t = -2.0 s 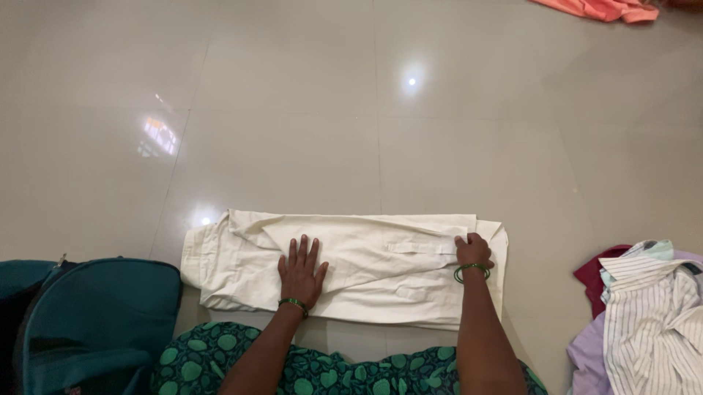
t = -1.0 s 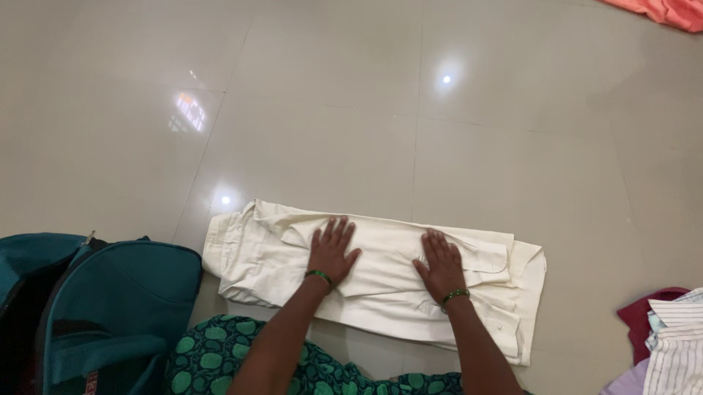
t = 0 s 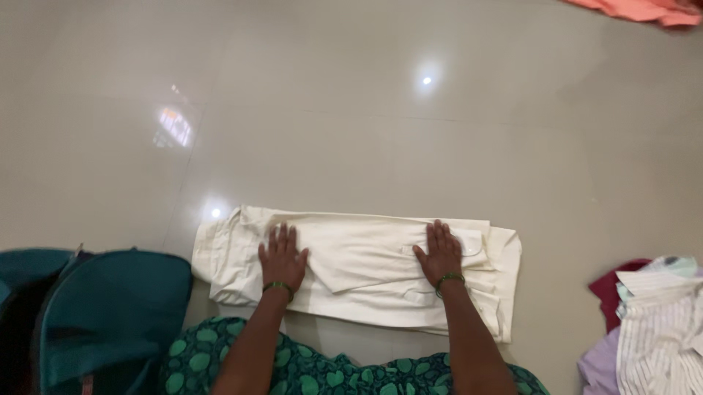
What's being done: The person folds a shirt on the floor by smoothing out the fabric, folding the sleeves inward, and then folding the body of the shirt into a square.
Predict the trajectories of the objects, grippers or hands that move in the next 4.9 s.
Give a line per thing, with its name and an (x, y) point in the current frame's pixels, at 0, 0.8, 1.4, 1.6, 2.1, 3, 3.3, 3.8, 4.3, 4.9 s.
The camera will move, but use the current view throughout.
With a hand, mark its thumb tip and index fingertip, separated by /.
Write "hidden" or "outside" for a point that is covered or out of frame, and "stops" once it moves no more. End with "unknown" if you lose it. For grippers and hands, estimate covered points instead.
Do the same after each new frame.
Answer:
left hand: (308, 252)/(295, 228) (349, 318)/(352, 297) (373, 290)/(372, 267) (383, 289)/(382, 263) (422, 290)/(420, 262) (387, 251)/(404, 228) (366, 255)/(381, 234) (358, 271)/(379, 254) (351, 283)/(377, 269) (290, 234)/(287, 219)
right hand: (416, 249)/(431, 226) (500, 258)/(507, 264) (496, 261)/(496, 261) (498, 268)/(499, 266) (478, 254)/(490, 261) (492, 246)/(495, 240) (492, 253)/(496, 244) (503, 275)/(508, 258) (498, 297)/(509, 267) (480, 234)/(480, 223)

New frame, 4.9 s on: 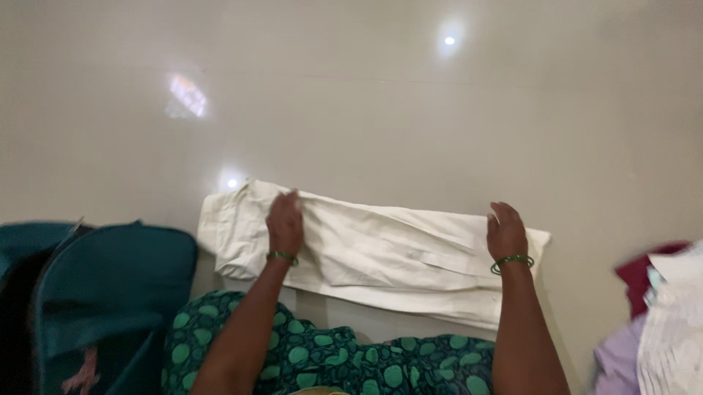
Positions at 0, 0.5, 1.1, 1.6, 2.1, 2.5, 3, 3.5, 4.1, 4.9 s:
left hand: (297, 211)/(294, 195) (252, 180)/(245, 180) (249, 183)/(246, 185) (283, 206)/(270, 186) (289, 238)/(267, 211) (300, 240)/(298, 212) (301, 231)/(299, 202) (309, 229)/(298, 201) (336, 252)/(333, 221) (320, 236)/(312, 215)
right hand: (493, 217)/(494, 205) (500, 235)/(503, 227) (505, 230)/(511, 229) (476, 204)/(477, 202) (474, 244)/(471, 230) (493, 259)/(491, 241) (501, 243)/(509, 236) (498, 242)/(515, 233) (470, 234)/(464, 222) (490, 233)/(492, 219)

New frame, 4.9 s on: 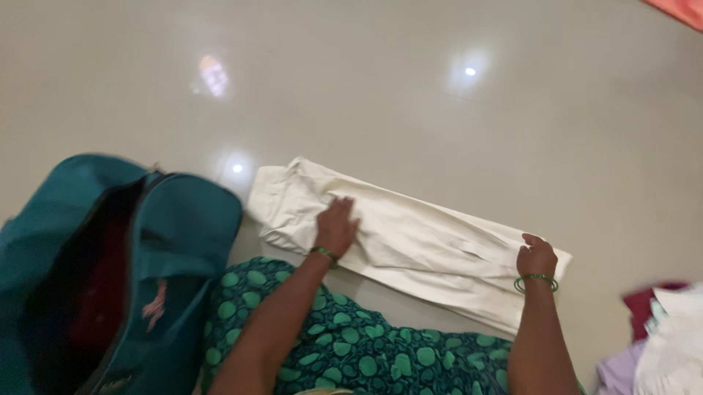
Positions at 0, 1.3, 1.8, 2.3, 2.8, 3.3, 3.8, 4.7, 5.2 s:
cream white long-sleeved shirt: (402, 244) (395, 244) (391, 250) (392, 240) (387, 240) (385, 236) (383, 237) (390, 235) (394, 236)
left hand: (358, 221)/(353, 199) (328, 216)/(337, 186) (300, 236)/(306, 239) (296, 235)/(319, 231) (314, 203)/(321, 191) (316, 181)/(319, 166) (315, 177)/(315, 161) (416, 268)/(420, 259) (426, 239)/(420, 238)
right hand: (520, 242)/(523, 229) (494, 374)/(472, 368) outside (504, 364)/(484, 355) (528, 261)/(523, 259) (525, 242)/(528, 241) (528, 234)/(533, 230) (513, 271)/(500, 267) (494, 275)/(479, 268)

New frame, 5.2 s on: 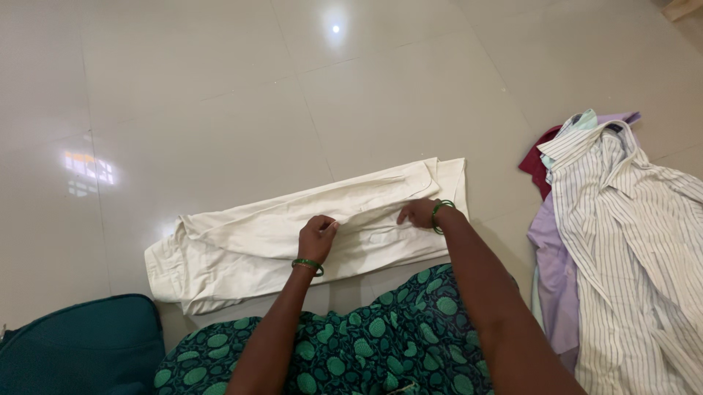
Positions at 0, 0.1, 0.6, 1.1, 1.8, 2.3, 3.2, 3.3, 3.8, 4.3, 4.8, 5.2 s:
cream white long-sleeved shirt: (312, 236) (310, 236) (312, 236) (313, 234) (314, 237) (315, 233) (309, 239) (305, 240) (265, 251) (269, 249) (263, 254) (262, 258)
left hand: (336, 225)/(332, 226) (338, 228)/(334, 230) (333, 252)/(338, 245) (288, 264)/(290, 252) (307, 273)/(310, 273) (295, 260)/(297, 252) (301, 226)/(313, 211) (308, 217)/(323, 204) (292, 223)/(312, 215) (312, 239)/(298, 224) (284, 255)/(259, 233) (327, 238)/(317, 217)
right hand: (415, 219)/(401, 220) (416, 222)/(401, 226) (424, 212)/(416, 213) (440, 183)/(446, 184) (438, 192)/(451, 190) (439, 190)/(470, 195) (429, 196)/(446, 186) (424, 197)/(436, 187) (332, 216)/(341, 187) (379, 202)/(386, 186) (378, 203)/(378, 194) (346, 205)/(358, 180)

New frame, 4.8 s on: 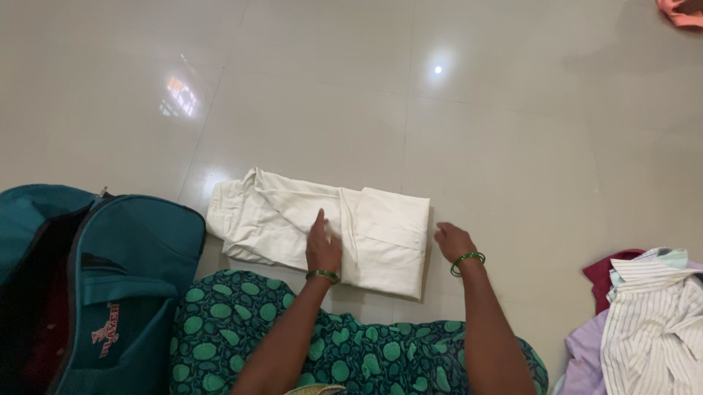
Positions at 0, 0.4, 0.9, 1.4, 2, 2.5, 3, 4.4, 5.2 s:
cream white long-sleeved shirt: (321, 233) (316, 236) (320, 233) (322, 238) (329, 233) (342, 225) (292, 215) (295, 229) (304, 206)
left hand: (338, 242)/(325, 213) (382, 244)/(381, 221) (378, 235)/(380, 213) (361, 240)/(357, 217) (354, 235)/(349, 216) (376, 249)/(376, 222) (261, 189)/(283, 195) (280, 215)/(265, 195) (248, 192)/(282, 187)
right hand: (438, 234)/(440, 226) (408, 223)/(428, 206) (388, 226)/(404, 205) (381, 236)/(393, 210) (420, 240)/(434, 243) (424, 226)/(432, 227) (287, 194)/(299, 190) (320, 220)/(337, 197) (319, 225)/(302, 221)

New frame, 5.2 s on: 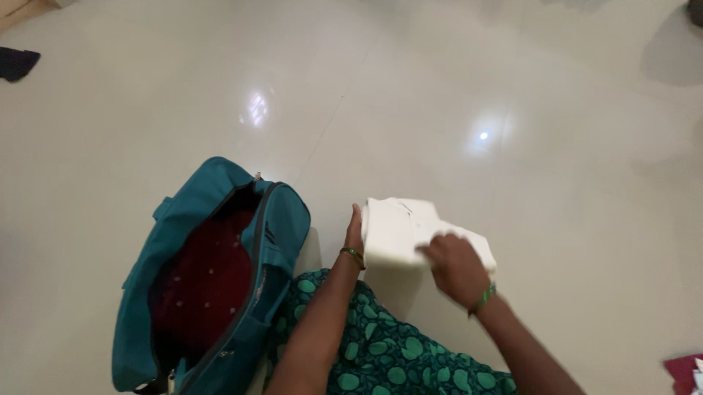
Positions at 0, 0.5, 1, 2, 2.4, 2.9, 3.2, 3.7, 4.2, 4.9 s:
cream white long-sleeved shirt: (413, 235) (423, 285) (426, 290) (428, 300) (429, 300) (433, 304) (440, 307) (434, 320) (423, 317) (431, 315)
left hand: (357, 206)/(382, 209) (378, 249)/(361, 238) (390, 266)/(388, 235) (403, 293)/(413, 276) (414, 294)/(421, 282) (418, 295)/(435, 287) (436, 273)/(453, 265) (441, 274)/(446, 272) (443, 280)/(441, 279) (445, 258)/(448, 253)
right hand: (437, 259)/(422, 250) (424, 355)/(416, 337) (451, 315)/(454, 302) (449, 267)/(451, 261) (439, 245)/(445, 250) (442, 256)/(442, 251) (455, 295)/(460, 296) (463, 309)/(479, 293) (462, 309)/(457, 301) (459, 301)/(451, 294)

